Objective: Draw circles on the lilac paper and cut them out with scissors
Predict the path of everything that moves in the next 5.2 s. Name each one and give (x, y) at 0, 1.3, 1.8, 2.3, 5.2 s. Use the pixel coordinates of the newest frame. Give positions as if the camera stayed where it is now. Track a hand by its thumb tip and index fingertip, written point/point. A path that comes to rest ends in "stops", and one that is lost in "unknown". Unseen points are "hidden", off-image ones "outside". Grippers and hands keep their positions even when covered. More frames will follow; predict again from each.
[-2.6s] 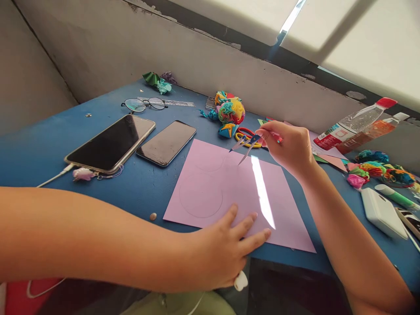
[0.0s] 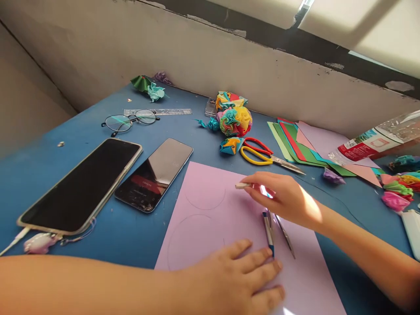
small white eraser: (241, 186) (231, 183) (231, 187) (238, 182) (254, 200)
left hand: (269, 314)/(281, 292) (269, 295)/(279, 281) (271, 298)/(280, 282) (272, 301)/(280, 284) outside
right hand: (252, 187)/(245, 185) (236, 187)/(234, 190) (237, 187)/(234, 189) (240, 185)/(241, 191) unknown

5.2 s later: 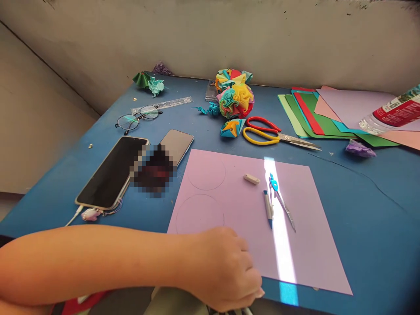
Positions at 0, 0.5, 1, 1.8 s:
small white eraser: (251, 179) (251, 179) (251, 179) (229, 155)
left hand: (259, 289)/(234, 282) (258, 286)/(235, 281) (262, 240)/(250, 238) (231, 158)/(227, 157)

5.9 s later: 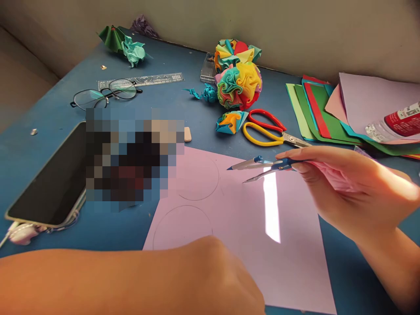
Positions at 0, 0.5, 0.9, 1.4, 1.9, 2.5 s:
blue and silver drawing compass: (262, 167) (239, 172) (237, 171) (243, 160) (261, 166) (270, 195)
left hand: outside (247, 289)/(222, 291) (238, 281)/(222, 288) (235, 276)/(222, 289) (234, 274)/(222, 286) (230, 272)/(223, 282)
right hand: (296, 167)/(293, 157) (267, 160)/(252, 162) (263, 154)/(252, 156) (275, 135)/(265, 142) (292, 162)/(299, 157) (307, 211)/(328, 228)

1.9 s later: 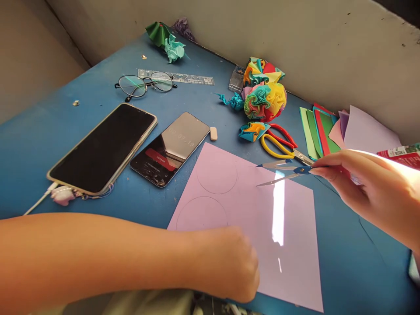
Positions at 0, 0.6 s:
blue and silver drawing compass: (284, 171) (288, 197)
right hand: (317, 171)/(320, 169) (323, 212)/(337, 228)

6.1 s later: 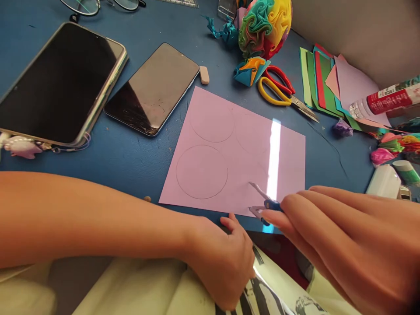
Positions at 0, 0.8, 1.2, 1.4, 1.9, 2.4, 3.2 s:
blue and silver drawing compass: (264, 205) (274, 168) (319, 189) (294, 171) (286, 172) (300, 160) (325, 131)
left hand: (257, 273)/(237, 245) (257, 277)/(222, 263) (323, 142)/(314, 147) (304, 146)/(304, 152) (295, 155)/(292, 155) (285, 166)/(297, 148) (258, 200)/(246, 196)
right hand: (274, 235)/(300, 251) (295, 180)/(339, 198) (389, 138)/(419, 174) (331, 120)/(354, 150) (297, 123)/(323, 149) (331, 134)/(319, 138) (358, 121)/(357, 121)

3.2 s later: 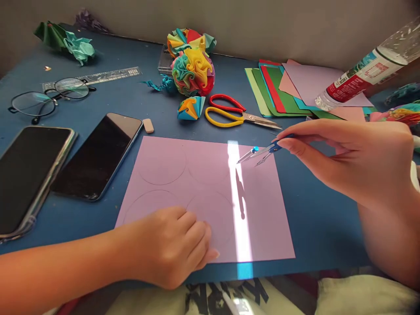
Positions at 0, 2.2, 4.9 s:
blue and silver drawing compass: (261, 153) (256, 172) (258, 150)
left hand: (212, 248)/(201, 243) (211, 244)/(191, 245) (211, 242)/(192, 244)
right hand: (283, 139)/(286, 138) (261, 162)/(286, 162) (290, 136)/(277, 136)

